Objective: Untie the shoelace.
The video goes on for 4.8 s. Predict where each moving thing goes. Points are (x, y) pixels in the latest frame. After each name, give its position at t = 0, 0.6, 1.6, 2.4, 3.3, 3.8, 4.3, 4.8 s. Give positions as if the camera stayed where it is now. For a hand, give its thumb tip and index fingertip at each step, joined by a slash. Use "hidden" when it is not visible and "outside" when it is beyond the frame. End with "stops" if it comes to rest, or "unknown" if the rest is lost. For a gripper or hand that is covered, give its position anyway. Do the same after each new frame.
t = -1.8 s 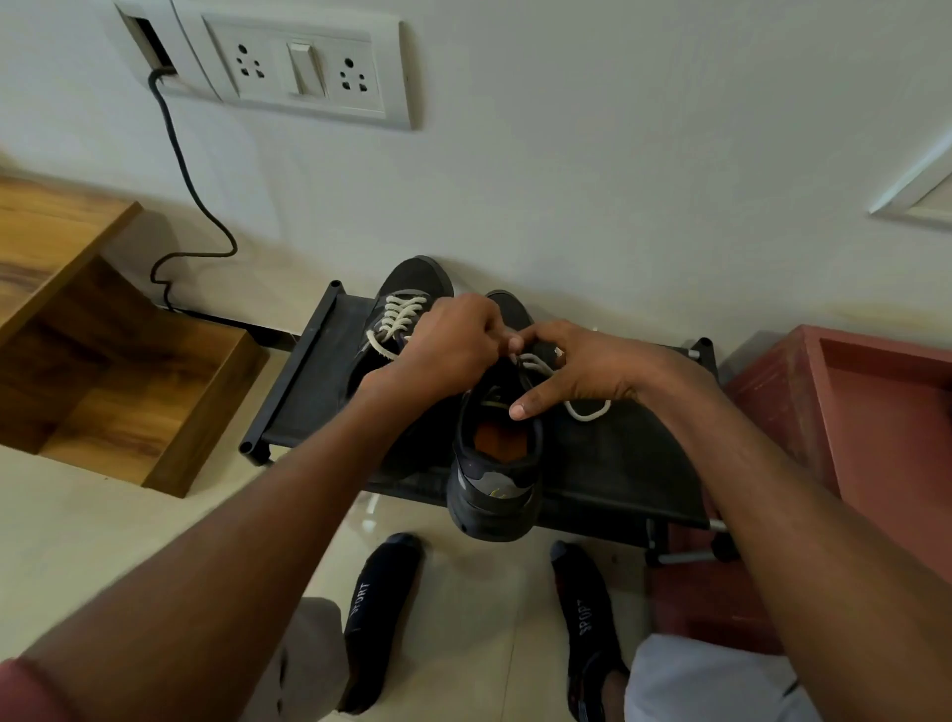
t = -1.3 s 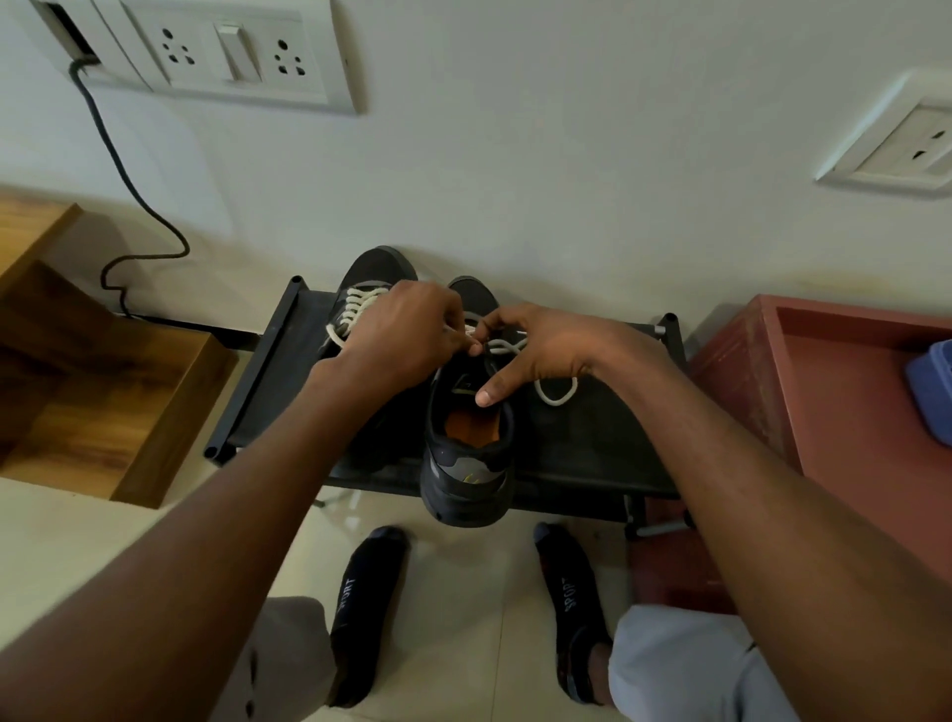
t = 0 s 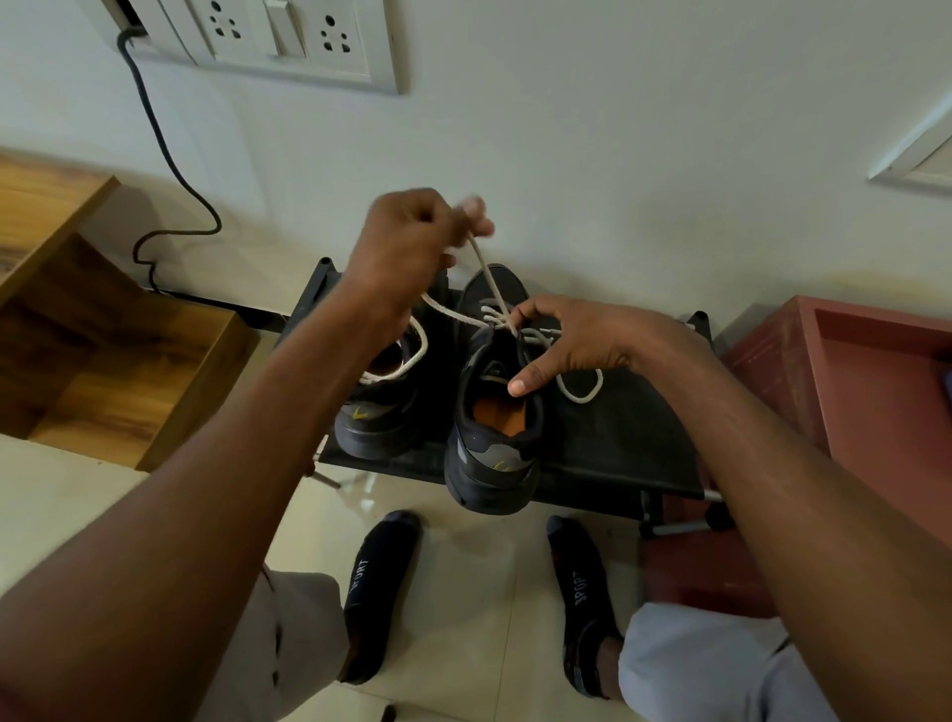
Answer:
white shoelace: (498, 316) (529, 339) (485, 311) (522, 324) (525, 320) (534, 320) (531, 325) (494, 323)
left hand: (478, 200)/(464, 236) (496, 313)/(465, 320) (506, 337)/(481, 284) (503, 376)/(498, 305) (516, 367)/(504, 302) (511, 373)/(506, 301) stops
right hand: (514, 388)/(506, 329) (510, 390)/(503, 328) (497, 328)/(491, 323) (530, 291)/(526, 294) (514, 291)/(519, 294) (601, 238)/(596, 237) (585, 255)/(574, 258) (502, 323)/(505, 323)

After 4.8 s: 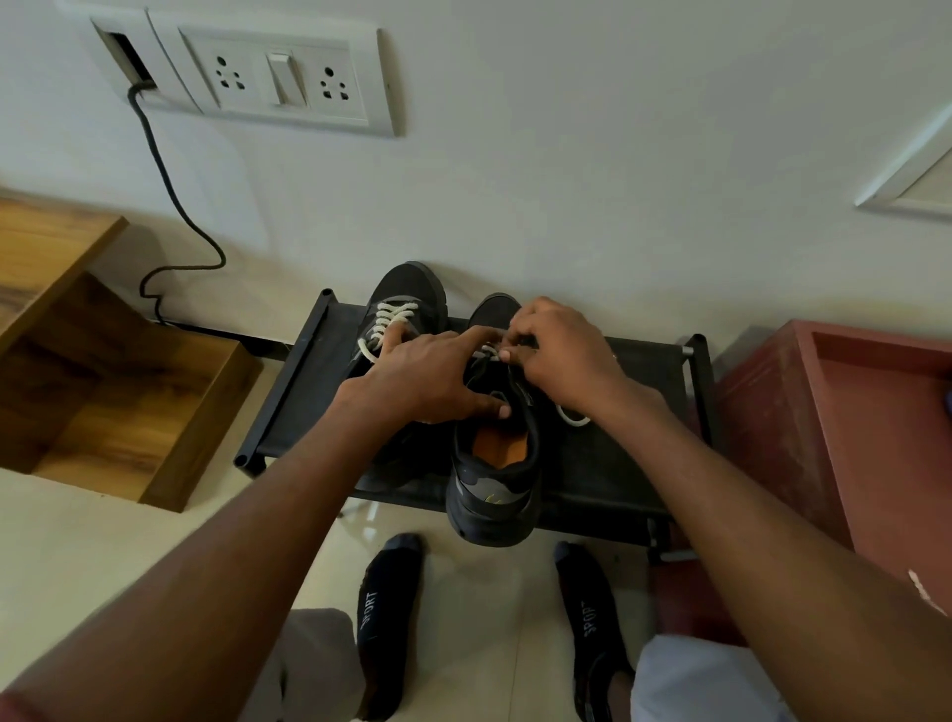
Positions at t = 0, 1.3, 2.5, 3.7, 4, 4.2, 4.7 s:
white shoelace: (492, 351) (553, 369) (523, 358) (522, 359) (516, 356) (499, 343) (518, 361)
left hand: (511, 404)/(500, 330) (513, 397)/(500, 333) (491, 370)/(480, 359) (508, 321)/(488, 336) (491, 318)/(474, 335) (466, 251)/(468, 276) (494, 339)/(467, 346)
right hand: (501, 352)/(503, 351) (604, 328)/(600, 329) (515, 396)/(501, 343) (501, 405)/(501, 345) (499, 401)/(498, 348) (506, 400)/(502, 349) (495, 401)/(496, 348)

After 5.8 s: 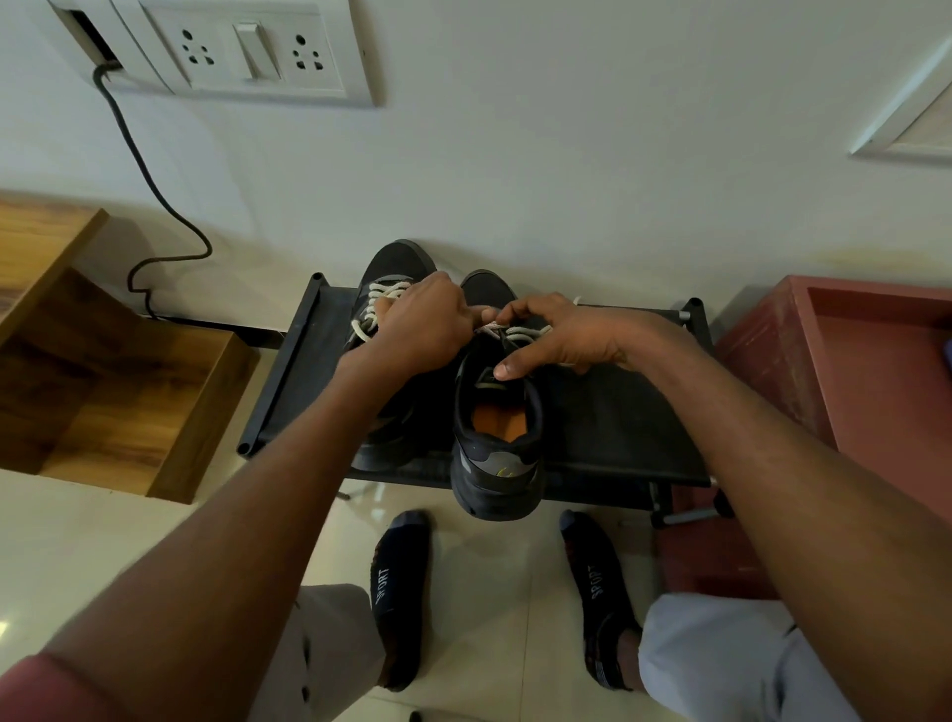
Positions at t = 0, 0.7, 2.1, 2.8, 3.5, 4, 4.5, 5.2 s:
white shoelace: (509, 333) (473, 323) (498, 318) (497, 318) (503, 318) (512, 325) stops
black sneaker with orange insole: (497, 402) (493, 402) (498, 403) (499, 404) (504, 404) (518, 407) stops
left hand: (490, 307)/(452, 332) (398, 303)/(405, 292) (496, 347)/(471, 317) (493, 345)/(488, 278) (492, 359)/(464, 328) (497, 364)/(468, 334) (503, 367)/(491, 294) (510, 360)/(508, 288)
right hand: (500, 375)/(496, 327) (485, 338)/(491, 326) (516, 301)/(511, 304) (510, 308)/(507, 309) (523, 303)/(523, 310) (513, 326)/(518, 314) (531, 293)/(537, 302) (503, 323)/(506, 320)

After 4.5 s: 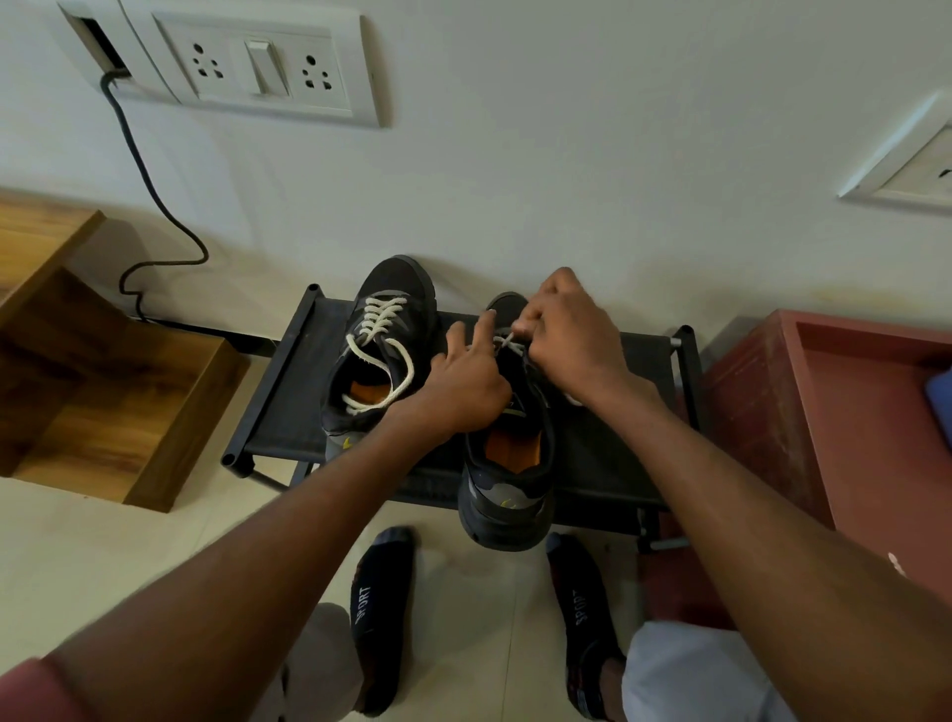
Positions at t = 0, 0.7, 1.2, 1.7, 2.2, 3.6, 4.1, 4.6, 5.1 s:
white shoelace: (510, 342) (504, 343) (546, 341) (543, 346) (497, 348) (529, 353) (520, 352) stops
black sneaker with orange insole: (509, 429) (504, 424) (503, 425) (501, 429) (504, 429) (486, 424) stops
left hand: (495, 387)/(486, 314) (503, 381)/(504, 308) (504, 397)/(493, 319) (505, 401)/(486, 326) (506, 395)/(479, 320) (466, 365)/(452, 345) (479, 353)/(498, 339) (480, 340)/(477, 349) (503, 347)/(493, 348)
right hand: (526, 315)/(532, 324) (497, 343)/(500, 341) (579, 280)/(577, 275) (577, 274)/(566, 272) (496, 344)/(502, 347) (543, 330)/(535, 333) (497, 368)/(488, 334) (503, 408)/(494, 340) (500, 402)/(494, 338)

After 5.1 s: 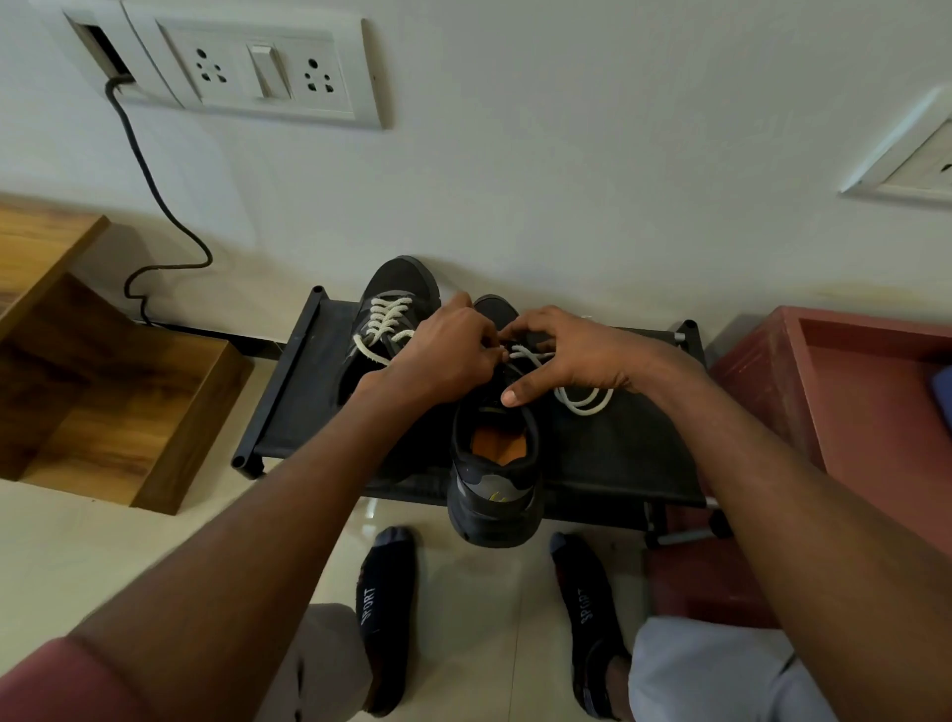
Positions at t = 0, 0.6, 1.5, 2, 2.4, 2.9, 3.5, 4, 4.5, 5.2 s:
left hand: (507, 346)/(497, 347) (474, 312)/(472, 346) (489, 333)/(473, 344) (488, 335)/(477, 343) (494, 343)/(480, 349) (485, 329)/(470, 347) (500, 337)/(485, 338) (490, 344)/(480, 345) (478, 336)/(485, 337) (475, 332)/(483, 334)
right hand: (505, 401)/(498, 337) (516, 399)/(497, 342) (508, 404)/(493, 347) (504, 401)/(490, 348) (503, 399)/(492, 350) (503, 400)/(493, 348) (514, 395)/(501, 346) (509, 410)/(491, 357) (497, 398)/(490, 343) (509, 384)/(502, 335)

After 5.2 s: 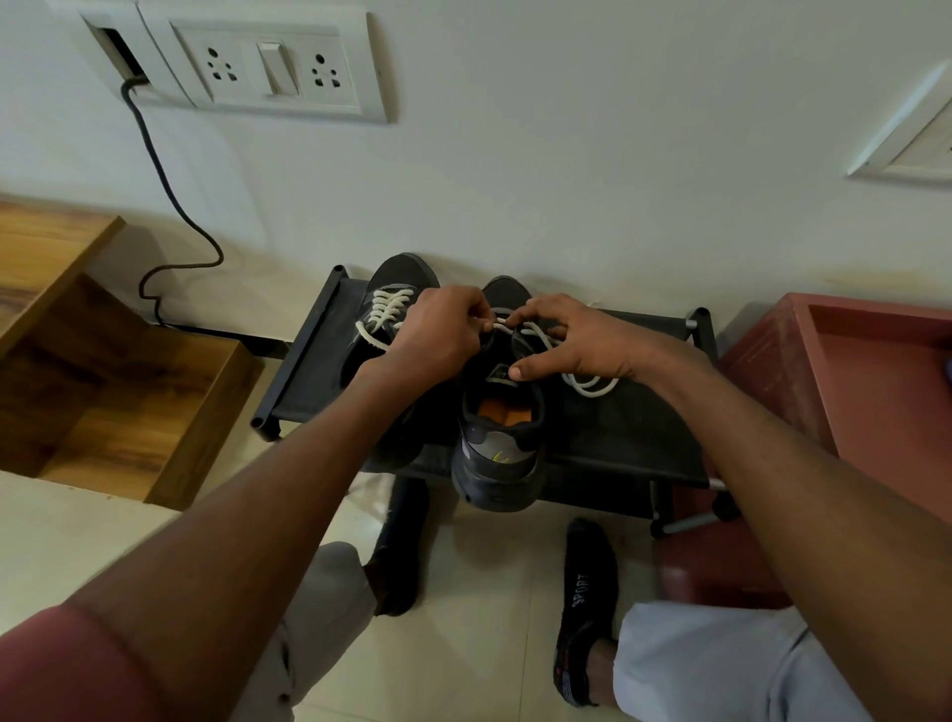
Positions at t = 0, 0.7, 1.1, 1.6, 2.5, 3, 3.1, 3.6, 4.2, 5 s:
white shoelace: (528, 330) (536, 333) (519, 316) (533, 328) (541, 331) (509, 303) (498, 295) (539, 329) (488, 300) (521, 328)
left hand: (481, 322)/(488, 325) (516, 314)/(497, 317) (469, 233)/(486, 273) (516, 322)/(482, 322) (524, 311)/(491, 315) (466, 173)/(469, 211) (423, 150)/(432, 186) (519, 316)/(470, 330) (331, 145)/(341, 156) (520, 381)/(490, 308)
right hand: (515, 372)/(507, 325) (523, 372)/(513, 316) (529, 381)/(513, 321) (515, 379)/(507, 324) (517, 384)/(514, 320) (521, 387)/(512, 323) (518, 386)/(511, 324) (518, 382)/(515, 318) (535, 379)/(523, 320) (527, 329)/(529, 342)

